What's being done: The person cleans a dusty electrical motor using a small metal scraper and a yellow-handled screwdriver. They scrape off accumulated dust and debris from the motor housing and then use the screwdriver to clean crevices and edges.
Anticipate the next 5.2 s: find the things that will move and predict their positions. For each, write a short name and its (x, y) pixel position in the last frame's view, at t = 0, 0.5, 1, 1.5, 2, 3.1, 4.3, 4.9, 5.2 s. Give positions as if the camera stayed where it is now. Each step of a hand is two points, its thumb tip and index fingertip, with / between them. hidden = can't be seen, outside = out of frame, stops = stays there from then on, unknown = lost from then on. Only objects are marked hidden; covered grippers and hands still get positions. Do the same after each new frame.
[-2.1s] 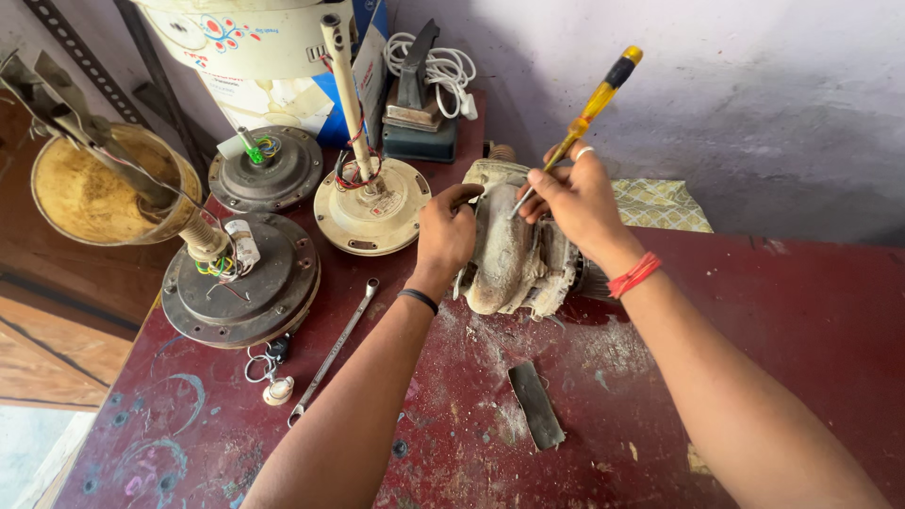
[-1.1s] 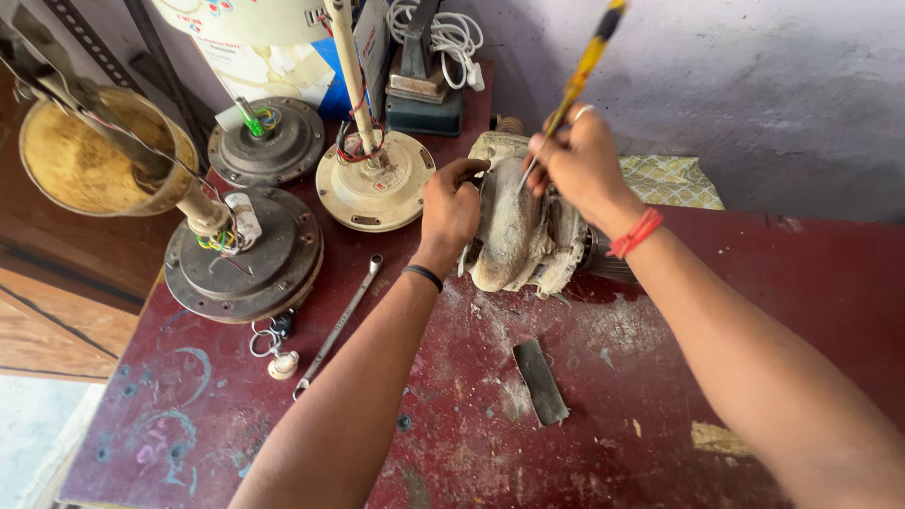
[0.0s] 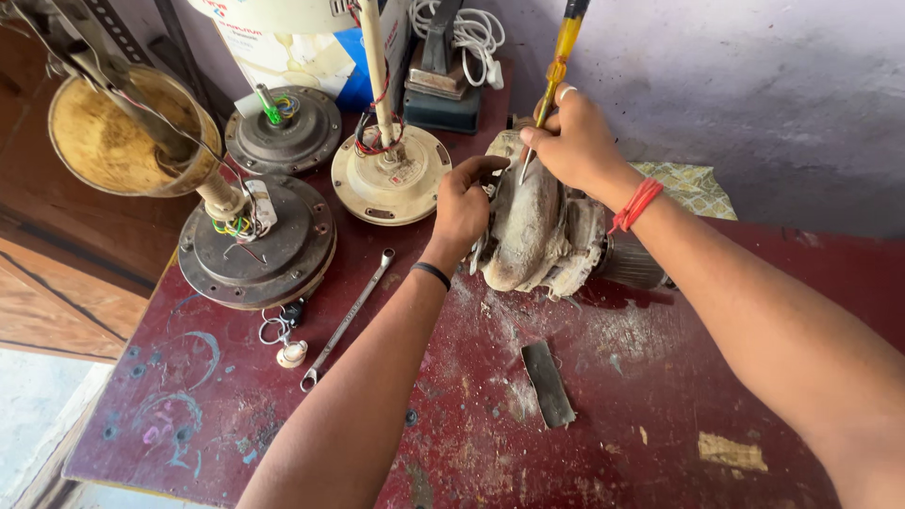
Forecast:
yellow-handled screwdriver: (554, 79) (541, 88) (514, 180) (538, 284) (496, 264) (473, 230) (526, 278) (510, 276) (511, 286)
dusty electric motor: (540, 226) (539, 224) (542, 269) (539, 189) (526, 186) (541, 213) (551, 220) stops
left hand: (475, 200)/(505, 168) (477, 199)/(504, 170) (478, 199)/(502, 172) (488, 217)/(489, 218) (498, 205)/(507, 224) (482, 198)/(501, 175) (492, 213)/(501, 192) (484, 213)/(494, 186) (483, 214)/(492, 188)
right hand: (518, 139)/(535, 127) (511, 154)/(528, 144) (501, 205)/(508, 199) (513, 240)/(518, 229) (476, 251)/(485, 227) (478, 211)/(477, 244) (531, 292)/(529, 262) (509, 315)/(498, 298) (509, 310)/(499, 299)

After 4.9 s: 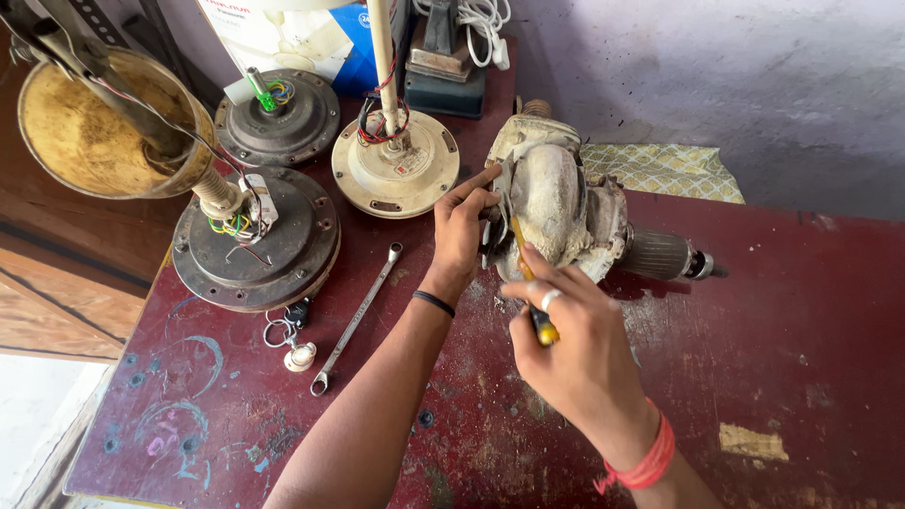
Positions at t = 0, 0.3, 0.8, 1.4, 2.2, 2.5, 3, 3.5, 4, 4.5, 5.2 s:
yellow-handled screwdriver: (526, 266) (530, 277) (529, 256) (537, 266) (539, 260) (531, 249) (521, 236) (518, 231) (516, 232) (516, 239) (510, 223)
left hand: (490, 197)/(499, 167) (488, 197)/(497, 169) (489, 197)/(496, 169) (491, 184)/(493, 177) (495, 175)/(498, 182) (492, 182)/(499, 184) (494, 182)/(500, 184) (487, 182)/(494, 194) stops
right hand: (527, 308)/(514, 290) (528, 304)/(517, 292) (526, 298)/(518, 286) (529, 310)/(526, 272) (546, 284)/(544, 241) (548, 286)/(538, 243) (534, 295)/(544, 291) (522, 299)/(536, 291) (523, 297)/(532, 271) (512, 299)/(522, 278) (503, 294)/(515, 287)

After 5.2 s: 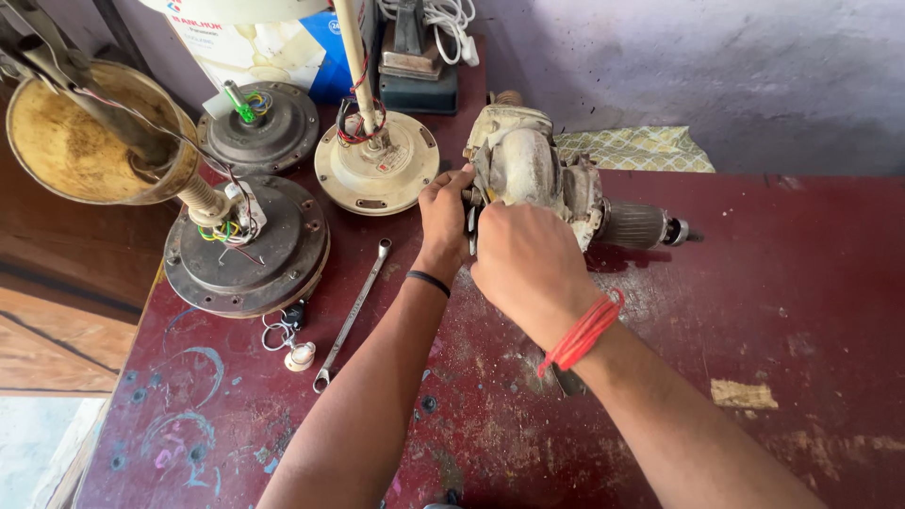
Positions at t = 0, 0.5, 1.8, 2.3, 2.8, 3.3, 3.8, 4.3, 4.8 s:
yellow-handled screwdriver: (492, 198) (495, 199) (509, 211) (494, 209) (499, 219) (491, 205) (503, 213) (501, 215) (504, 221)
left hand: (468, 170)/(474, 180) (469, 166)/(474, 176) (474, 158)/(476, 174) (472, 161)/(476, 179) (470, 158)/(475, 177) (469, 158)/(473, 180) (467, 159)/(469, 172) (471, 172)/(476, 170) (473, 188)/(484, 171)
right hand: (491, 265)/(503, 258) (494, 255)/(502, 249) (521, 254)/(525, 242) (485, 274)/(502, 258) (496, 277)/(503, 259) (486, 269)/(504, 228) (512, 260)/(511, 233) (512, 257)/(513, 230) (517, 266)/(514, 234)

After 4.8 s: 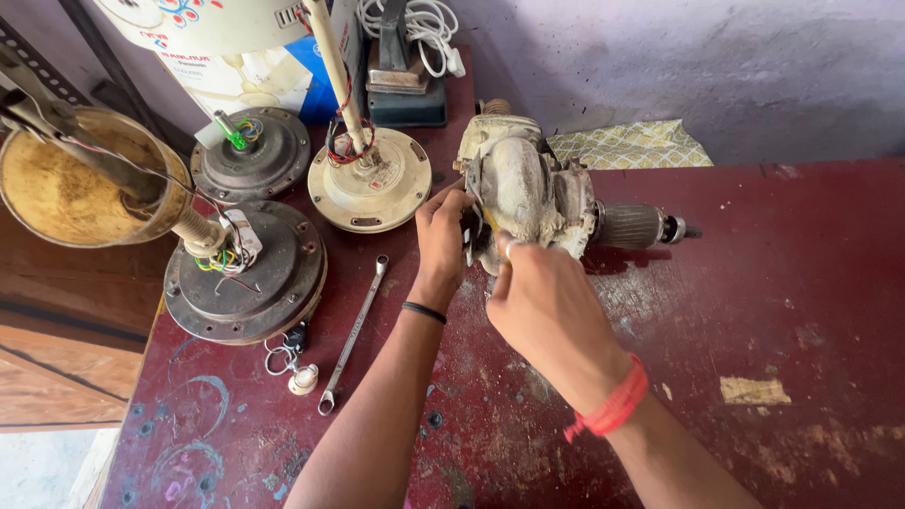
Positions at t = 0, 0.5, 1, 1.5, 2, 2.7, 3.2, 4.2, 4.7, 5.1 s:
yellow-handled screwdriver: (496, 230) (498, 226) (499, 223) (491, 229) (512, 245) (532, 245) (536, 248) (499, 232) (505, 233) (502, 240)
left hand: (465, 197)/(475, 179) (461, 193)/(472, 178) (463, 194)/(475, 181) (460, 193)/(471, 179) (467, 186)/(475, 187) (475, 175)/(464, 180) (473, 182)/(468, 176) (465, 195)/(470, 167) stops
right hand: (512, 275)/(508, 242) (502, 263)/(500, 233) (516, 275)/(512, 235) (511, 281)/(507, 242) (507, 256)/(505, 220) (536, 270)/(536, 232) (544, 280)/(544, 236) (510, 269)/(507, 235) (522, 274)/(518, 241) (515, 275)/(507, 236)

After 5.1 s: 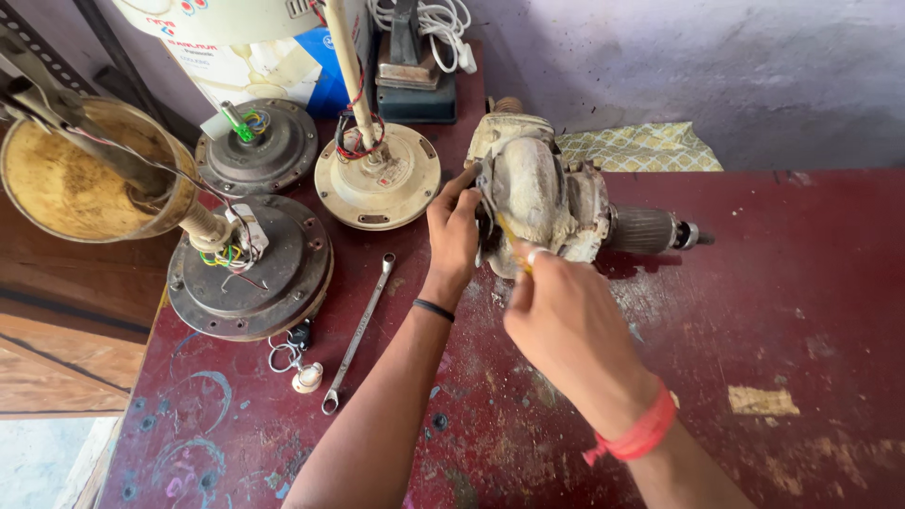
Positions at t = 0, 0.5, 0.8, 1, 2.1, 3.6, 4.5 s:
yellow-handled screwdriver: (513, 240) (531, 243) (519, 217) (513, 221) (498, 214) (501, 212) (505, 226)
left hand: (475, 189)/(480, 165) (485, 162)/(473, 166) (481, 163)/(478, 178) (477, 165)/(479, 183) (473, 167)/(478, 179) (471, 167)/(479, 185) (474, 166)/(478, 186)
right hand: (526, 277)/(518, 237) (546, 275)/(545, 239) (527, 262)/(529, 237) (527, 265)/(530, 249) (502, 276)/(513, 277) stops

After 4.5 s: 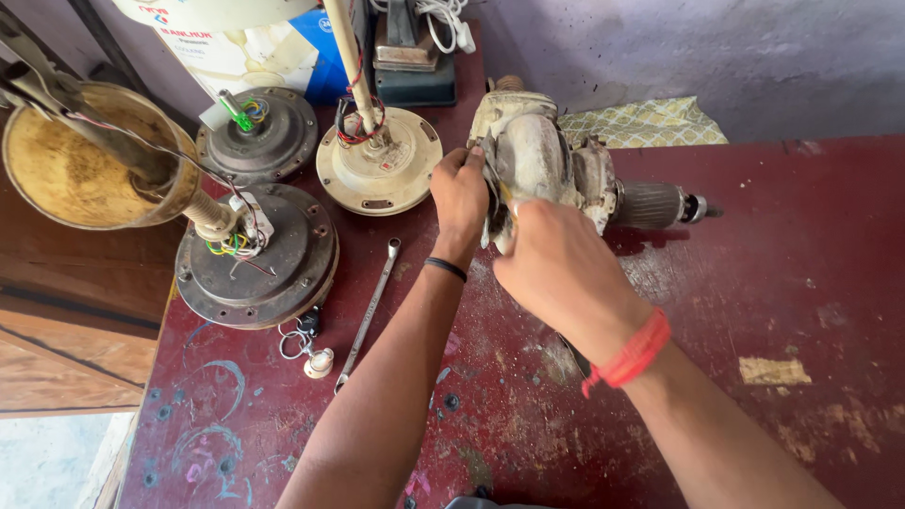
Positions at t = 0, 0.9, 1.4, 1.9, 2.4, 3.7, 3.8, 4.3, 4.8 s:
yellow-handled screwdriver: (511, 205) (506, 206) (503, 204) (525, 229) (507, 204) (510, 196) (513, 210) (516, 196) (523, 196)
right hand: (511, 254)/(517, 250) (508, 266)/(519, 258) (502, 268)/(518, 254) (509, 243)/(519, 232) (492, 253)/(492, 263) (492, 264)/(506, 278) (498, 275)/(524, 290) (503, 250)/(525, 278) (519, 245)/(536, 274)

